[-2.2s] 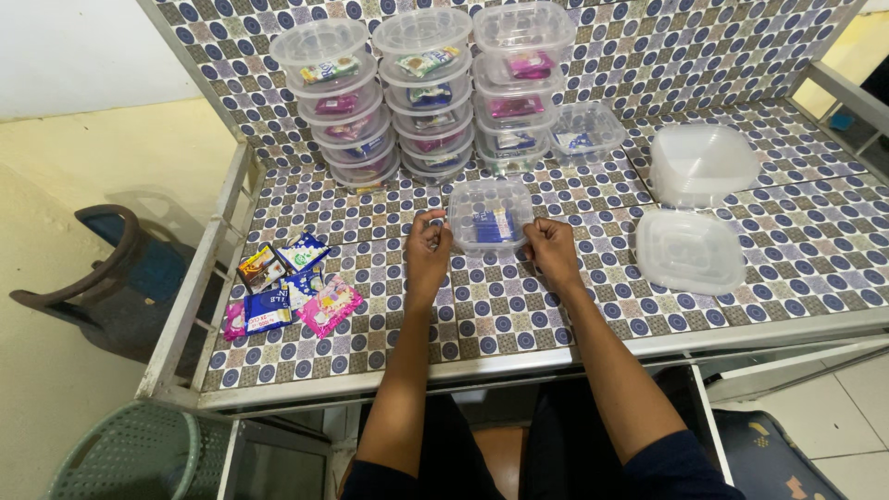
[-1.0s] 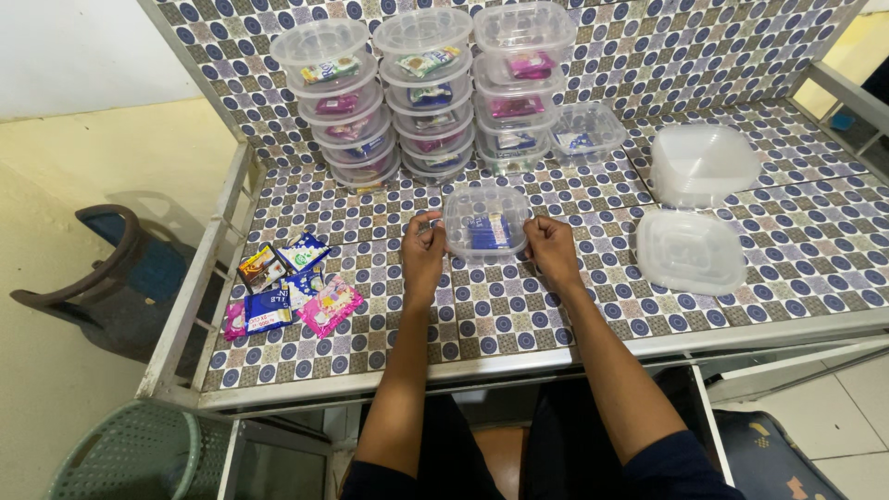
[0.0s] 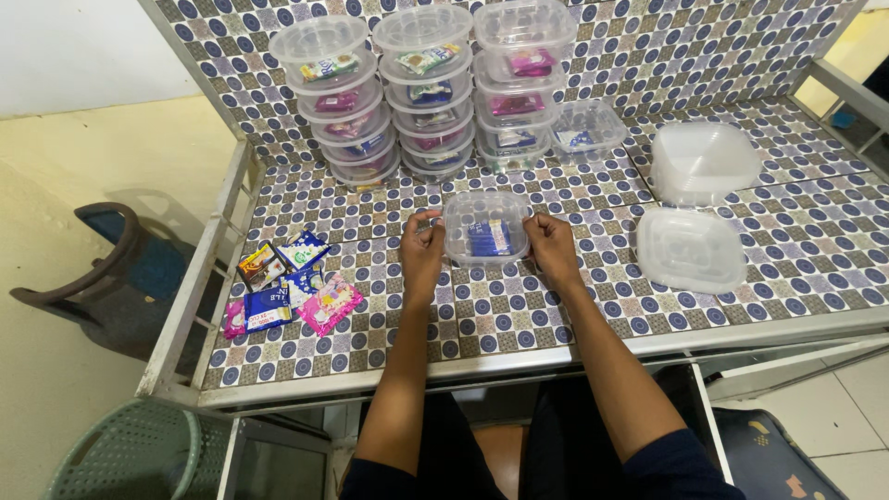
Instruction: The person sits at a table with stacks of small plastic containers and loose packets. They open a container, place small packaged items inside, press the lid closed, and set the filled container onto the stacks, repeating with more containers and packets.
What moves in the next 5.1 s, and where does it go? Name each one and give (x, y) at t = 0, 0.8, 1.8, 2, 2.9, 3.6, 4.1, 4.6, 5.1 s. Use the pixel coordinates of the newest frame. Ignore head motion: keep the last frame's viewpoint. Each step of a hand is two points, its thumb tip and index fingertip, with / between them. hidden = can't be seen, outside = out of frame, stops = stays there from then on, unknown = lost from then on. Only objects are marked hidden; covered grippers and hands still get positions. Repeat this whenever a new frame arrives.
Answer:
clear lidded square container with blue packet: (486, 228) (488, 238) (487, 247) stops
right hand: (525, 219)/(523, 240) (526, 218)/(527, 238) (526, 218)/(528, 240) (526, 218)/(528, 235) (526, 218)/(525, 203) (524, 210)/(498, 214) (524, 212)/(503, 213) (527, 211)/(515, 215) (525, 216)/(517, 215)

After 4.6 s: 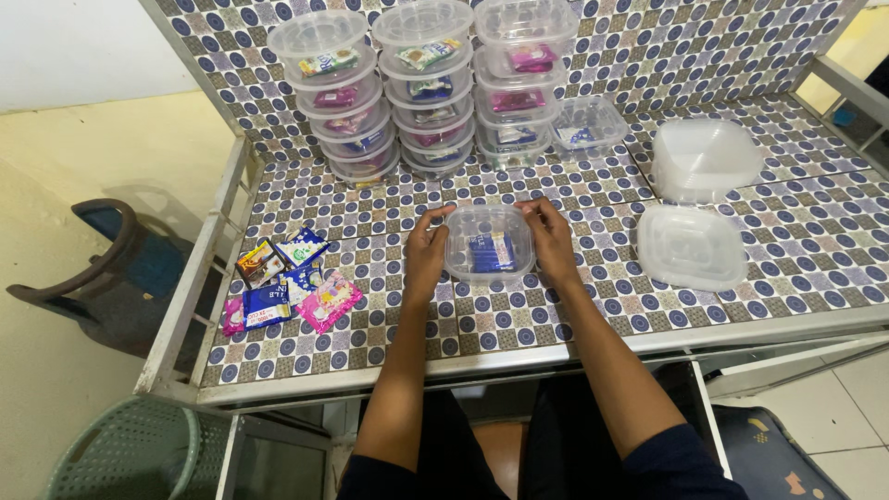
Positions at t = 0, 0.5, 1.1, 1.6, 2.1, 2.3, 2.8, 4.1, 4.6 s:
clear lidded square container with blue packet: (489, 243) (489, 243) (488, 243) (484, 231) (484, 225) (486, 224) (486, 225) (494, 217) (485, 213)
left hand: (448, 229)/(453, 207) (448, 229)/(454, 208) (448, 230)/(454, 208) (439, 226)/(445, 205) (441, 223)/(445, 204) (443, 223)/(445, 201) (445, 221)/(443, 206) (495, 257)/(445, 190) (482, 238)/(435, 194)
right hand: (527, 209)/(516, 212) (525, 214)/(517, 212) (528, 214)/(517, 209) (516, 220)/(519, 185) (522, 224)/(516, 184) (526, 223)/(515, 185) (528, 226)/(517, 188) (540, 215)/(517, 190) (504, 228)/(526, 179)

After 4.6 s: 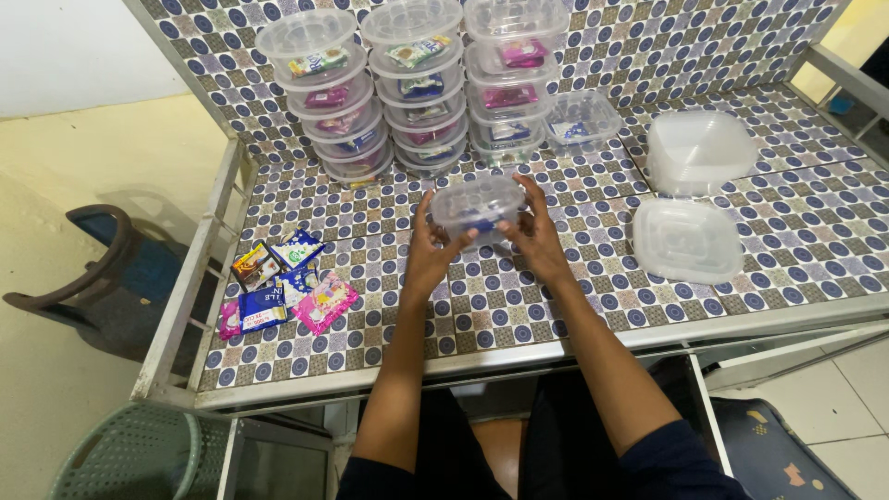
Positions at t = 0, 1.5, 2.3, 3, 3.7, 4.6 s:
clear lidded square container with blue packet: (478, 210) (479, 207) (480, 207) (477, 210) (477, 214) (493, 198)
left hand: (475, 236)/(428, 192) (478, 237)/(444, 190) (472, 243)/(459, 203) (468, 238)/(444, 187) (457, 244)/(438, 192) (489, 245)/(446, 186)
right hand: (497, 225)/(519, 174) (503, 230)/(516, 181) (501, 233)/(504, 188) (500, 228)/(515, 181) (503, 226)/(517, 185) (516, 226)/(535, 185)

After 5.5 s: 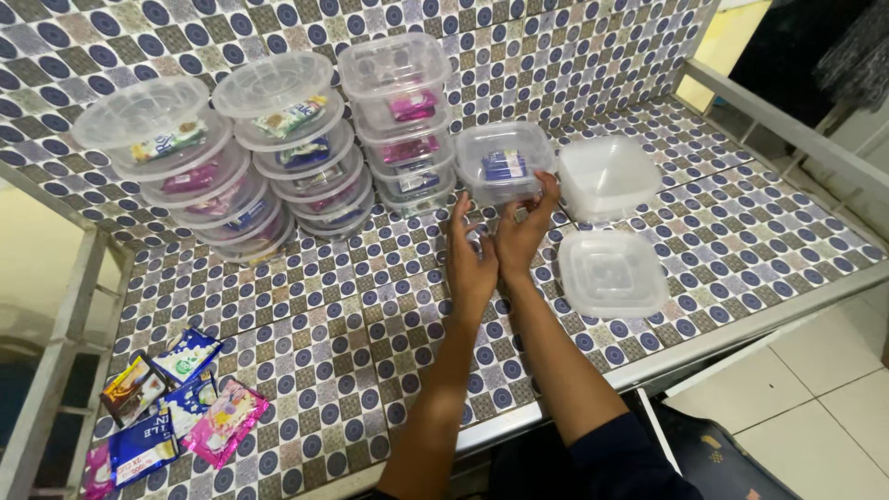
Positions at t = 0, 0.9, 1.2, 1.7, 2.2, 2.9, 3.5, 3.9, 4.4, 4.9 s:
clear lidded square container with blue packet: (504, 162) (494, 137) stops
clear square container without lid: (608, 174) (608, 174) (608, 174) (608, 174) (608, 174) (608, 174) (609, 174) (611, 174) (625, 141) (473, 217)
left hand: (484, 236)/(462, 195) (484, 230)/(481, 183) (484, 229)/(481, 184) (484, 230)/(479, 189) (484, 230)/(481, 190) (573, 202)/(561, 178) (619, 203)/(584, 175) (619, 190)/(578, 159) (621, 176)/(577, 137) (464, 261)/(421, 221)
right hand: (513, 204)/(538, 173) (503, 188)/(537, 151) (496, 187)/(532, 152) (490, 187)/(527, 151) (504, 184)/(534, 154) (646, 179)/(691, 155) (648, 188)/(673, 166) (645, 192)/(674, 171) (645, 174)/(714, 136) (477, 259)/(531, 216)

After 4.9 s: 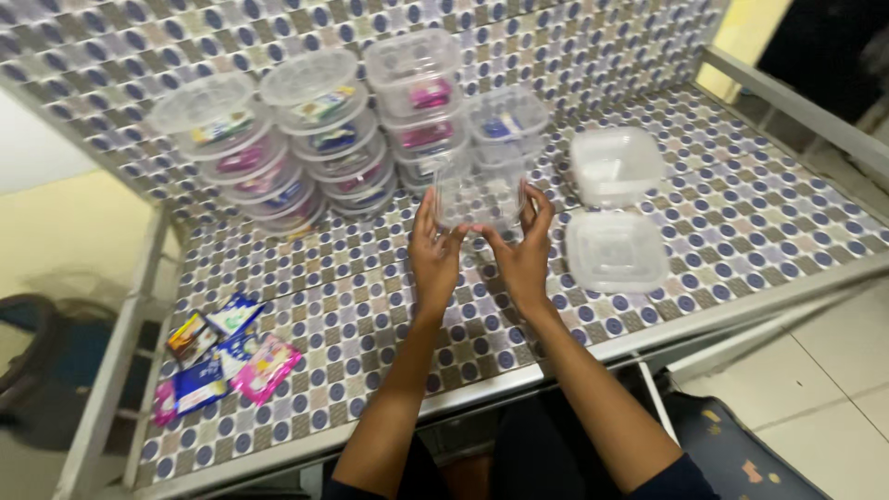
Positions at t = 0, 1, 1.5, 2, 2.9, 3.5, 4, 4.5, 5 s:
clear square container without lid: (481, 193) (413, 245) (413, 247) stops
left hand: (466, 227)/(429, 192) (386, 285)/(363, 253) (374, 279)/(356, 259) (399, 287)/(362, 252) (400, 290)/(343, 246) (402, 290)/(350, 252) (351, 271)/(355, 262) (320, 302)/(316, 289) (280, 386)/(256, 332)
right hand: (478, 227)/(528, 186) (433, 274)/(448, 230) (431, 275)/(448, 233) (416, 289)/(444, 228) (430, 282)/(429, 269) (435, 276)/(435, 266) (432, 277)/(437, 273) (433, 279)/(436, 266) (434, 281)/(435, 261)

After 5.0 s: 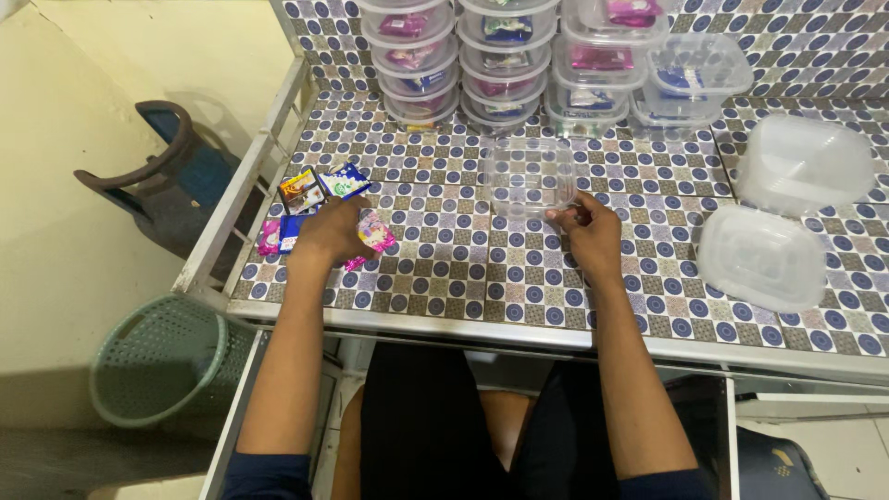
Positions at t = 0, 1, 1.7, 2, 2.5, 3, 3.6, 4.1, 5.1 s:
clear square container without lid: (532, 178) (534, 173) (521, 165) (521, 165) (521, 165) (534, 181) (534, 202) stops
pink sachet: (371, 237) (486, 150) (535, 194) (543, 207) (558, 183) (576, 177) (567, 181) (564, 188) (548, 179)
left hand: (372, 262)/(364, 205) (498, 156)/(472, 124) (524, 207)/(513, 186) (533, 218)/(536, 198) (502, 182)/(482, 161) (505, 197)/(504, 173) (507, 205)/(510, 184) (518, 199)/(507, 185) (528, 210)/(513, 160)
right hand: (551, 217)/(559, 198) (550, 210)/(564, 190) (555, 208)/(570, 175) (551, 218)/(556, 189) (581, 196)/(586, 188) (593, 195)/(607, 181) (583, 197)/(605, 180) (567, 204)/(562, 193) (552, 208)/(563, 182)

